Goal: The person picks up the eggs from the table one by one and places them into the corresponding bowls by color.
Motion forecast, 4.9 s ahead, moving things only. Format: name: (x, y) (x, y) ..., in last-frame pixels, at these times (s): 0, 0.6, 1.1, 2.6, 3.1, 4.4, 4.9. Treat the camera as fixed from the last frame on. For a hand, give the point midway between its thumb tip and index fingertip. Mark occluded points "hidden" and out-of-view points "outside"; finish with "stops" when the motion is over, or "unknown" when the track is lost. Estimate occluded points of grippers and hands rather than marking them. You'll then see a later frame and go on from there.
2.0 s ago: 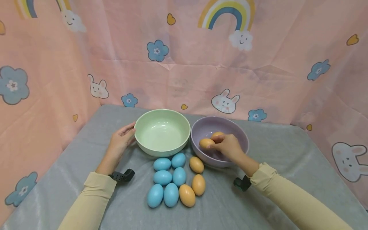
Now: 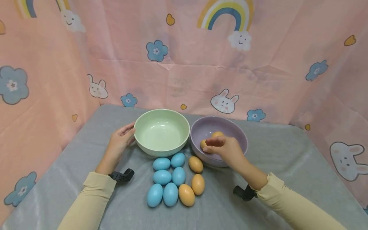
orange egg: (198, 184) (198, 184) (198, 184) (198, 184) (197, 184) (205, 144) (208, 132)
right hand: (210, 144) (210, 166) (211, 175) (203, 181) (202, 181) (211, 141) (213, 129)

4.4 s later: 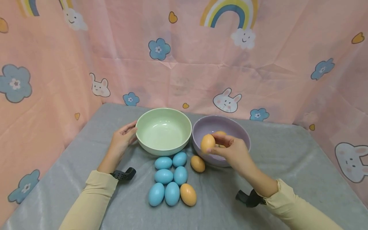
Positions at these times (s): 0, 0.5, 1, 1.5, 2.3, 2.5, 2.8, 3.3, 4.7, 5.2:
orange egg: (208, 144) (210, 131) (209, 130) (209, 132) (206, 136) (206, 137) (207, 137) stops
right hand: (213, 141) (216, 128) (215, 127) (214, 129) (210, 135) (210, 134) (213, 131) (213, 145) (196, 189) (192, 192)

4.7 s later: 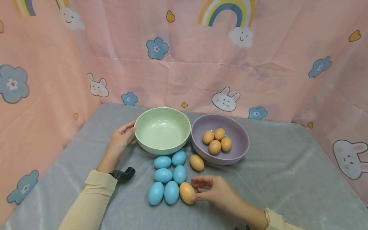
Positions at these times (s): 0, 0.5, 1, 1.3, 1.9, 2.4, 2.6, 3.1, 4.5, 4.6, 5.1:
orange egg: (187, 193) (188, 193) (190, 185) (199, 159) (205, 142) (206, 141) (205, 141) stops
right hand: (196, 187) (192, 191) (194, 182) (203, 156) (210, 140) (210, 138) (209, 138) (210, 139) (213, 141) (213, 145) (214, 164)

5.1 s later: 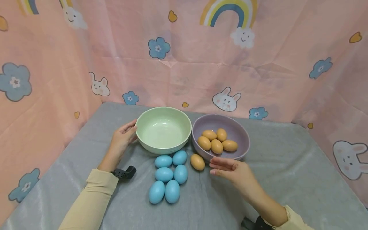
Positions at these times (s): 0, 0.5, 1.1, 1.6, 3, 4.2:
orange egg: (198, 162) (198, 162) (198, 162) (196, 163) (197, 161) (216, 125)
right hand: (215, 163) (211, 170) (208, 167) (204, 166) (204, 159) (222, 124)

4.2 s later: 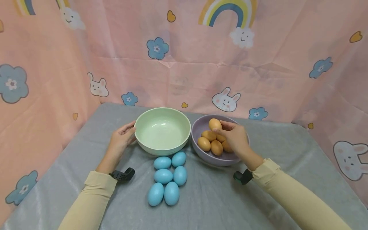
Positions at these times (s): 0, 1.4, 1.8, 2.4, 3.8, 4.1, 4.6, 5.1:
orange egg: (215, 125) (210, 130) (210, 132) (210, 133) stops
right hand: (221, 124) (215, 127) (215, 130) (216, 128) (192, 166) (188, 170) (186, 172) (184, 173)

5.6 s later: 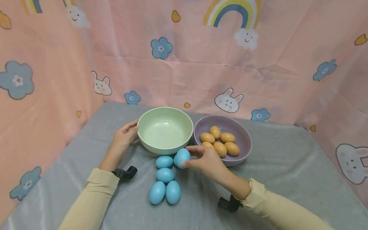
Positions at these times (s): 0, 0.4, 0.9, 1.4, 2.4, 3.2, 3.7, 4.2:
blue egg: (182, 158) (174, 134) (169, 128) (163, 132) (162, 138) stops
right hand: (187, 155) (179, 132) (174, 126) (168, 130) (167, 137) (167, 134) (179, 138) (187, 150)

